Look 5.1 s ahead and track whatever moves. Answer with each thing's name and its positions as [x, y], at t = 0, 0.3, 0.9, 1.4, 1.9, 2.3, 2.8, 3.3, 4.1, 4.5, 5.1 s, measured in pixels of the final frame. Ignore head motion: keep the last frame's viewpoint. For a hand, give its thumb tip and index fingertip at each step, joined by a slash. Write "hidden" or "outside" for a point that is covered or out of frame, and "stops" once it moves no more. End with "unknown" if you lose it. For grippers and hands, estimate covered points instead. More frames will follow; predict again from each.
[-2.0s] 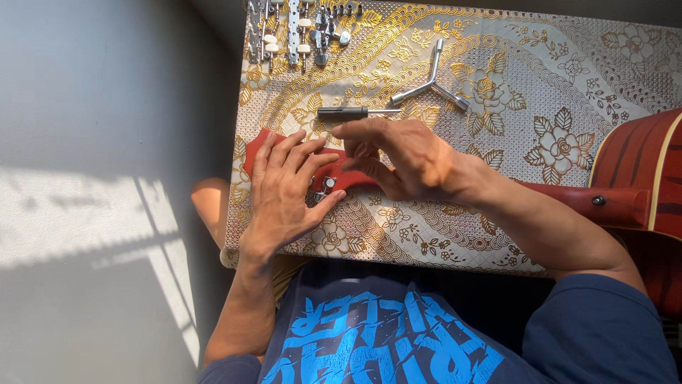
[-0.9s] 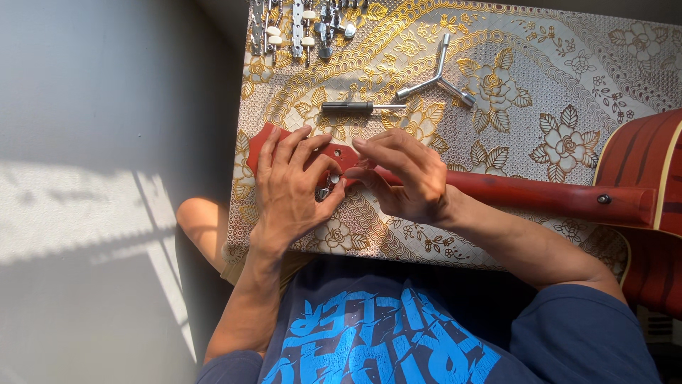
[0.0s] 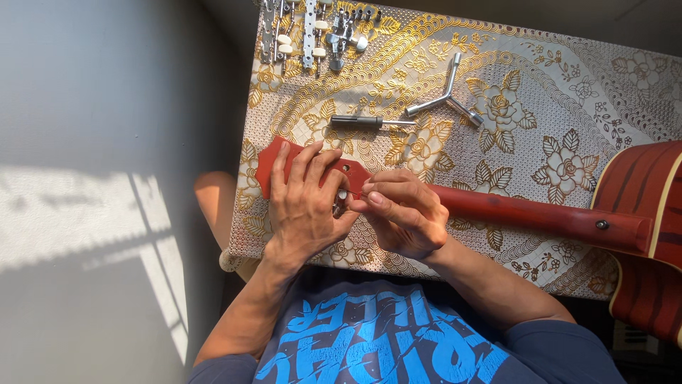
right hand: [358, 201]/[364, 198] [363, 202]/[368, 198] [357, 210]/[356, 201] [366, 194]/[372, 185] [368, 192]/[376, 181] [366, 198]/[367, 189] [378, 192]/[375, 179] [364, 198]/[370, 190] [374, 195]/[370, 185] [362, 202]/[366, 193] [365, 200]/[369, 189]

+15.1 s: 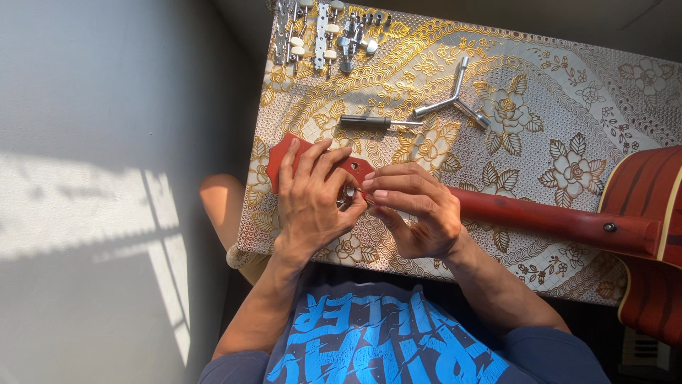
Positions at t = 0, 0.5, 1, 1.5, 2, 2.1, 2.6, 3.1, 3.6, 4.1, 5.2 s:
right hand: [372, 206]/[370, 194] [376, 197]/[373, 188] [379, 199]/[380, 190] [377, 196]/[379, 188] [376, 202]/[375, 191] [373, 207]/[373, 198] [375, 203]/[374, 196] [383, 193]/[378, 183] [377, 194]/[384, 185] [375, 200]/[379, 192] [380, 201]/[382, 192]

